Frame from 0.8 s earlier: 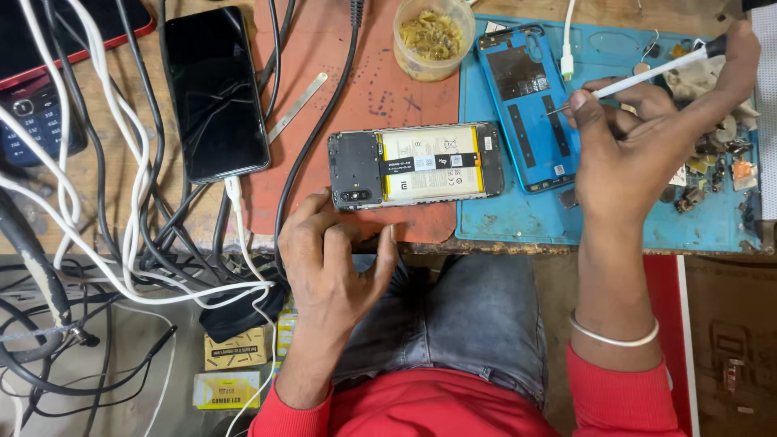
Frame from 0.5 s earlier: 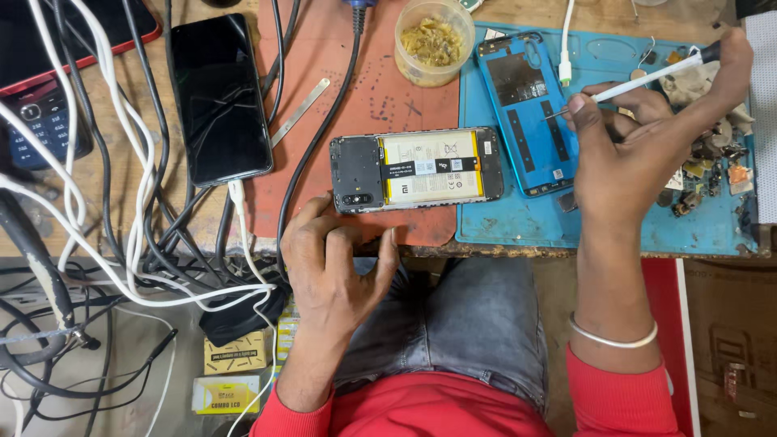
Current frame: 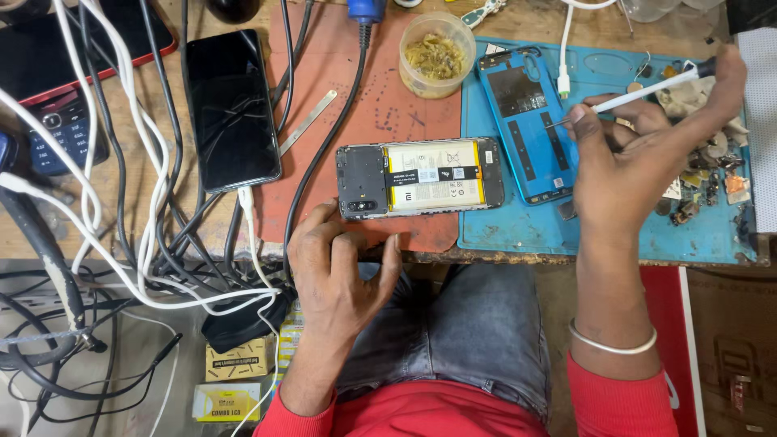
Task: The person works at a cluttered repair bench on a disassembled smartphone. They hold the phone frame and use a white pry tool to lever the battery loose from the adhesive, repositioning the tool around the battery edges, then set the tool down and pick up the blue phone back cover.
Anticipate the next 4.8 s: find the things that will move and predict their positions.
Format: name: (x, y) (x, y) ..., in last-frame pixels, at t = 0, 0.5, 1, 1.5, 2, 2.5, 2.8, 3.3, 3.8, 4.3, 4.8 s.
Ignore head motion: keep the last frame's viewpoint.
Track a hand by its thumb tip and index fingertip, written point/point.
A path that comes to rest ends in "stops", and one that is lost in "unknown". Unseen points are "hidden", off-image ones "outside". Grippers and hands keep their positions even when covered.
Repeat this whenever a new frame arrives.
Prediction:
white precision screwdriver: (631, 96) (631, 95) (510, 106) (459, 108) (453, 119) (429, 131) (427, 132) (415, 149) (394, 150) (383, 153) (395, 152)
left hand: (395, 234)/(366, 239) (394, 233)/(369, 234) (399, 233)/(369, 231) (401, 232)/(376, 229) (401, 234)/(377, 232) (401, 233)/(379, 233) (401, 232)/(378, 234) (402, 233)/(376, 232) stops
right hand: (582, 129)/(708, 83) (584, 129)/(711, 88) (480, 120)/(582, 51) (424, 138)/(519, 64) (412, 147)/(514, 62) (391, 161)/(475, 82) (394, 165)/(475, 88) (385, 179)/(432, 114) (380, 165)/(404, 109) (361, 178)/(383, 121) (377, 174)/(402, 110)

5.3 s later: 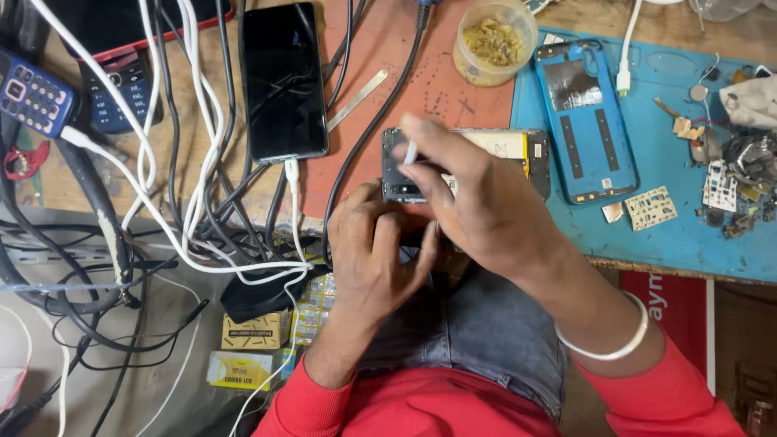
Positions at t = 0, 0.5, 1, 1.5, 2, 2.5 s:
white precision screwdriver: (412, 152) (433, 85) (384, 45) stops
blue phone back cover: (585, 121) (585, 121) (585, 121) (585, 121) (613, 95) (647, 121)
right hand: (405, 173)/(433, 119) (441, 105)/(464, 79) (710, 67)/outside (567, 153)/(647, 87) (643, 139)/(667, 98) (690, 113)/(759, 64)

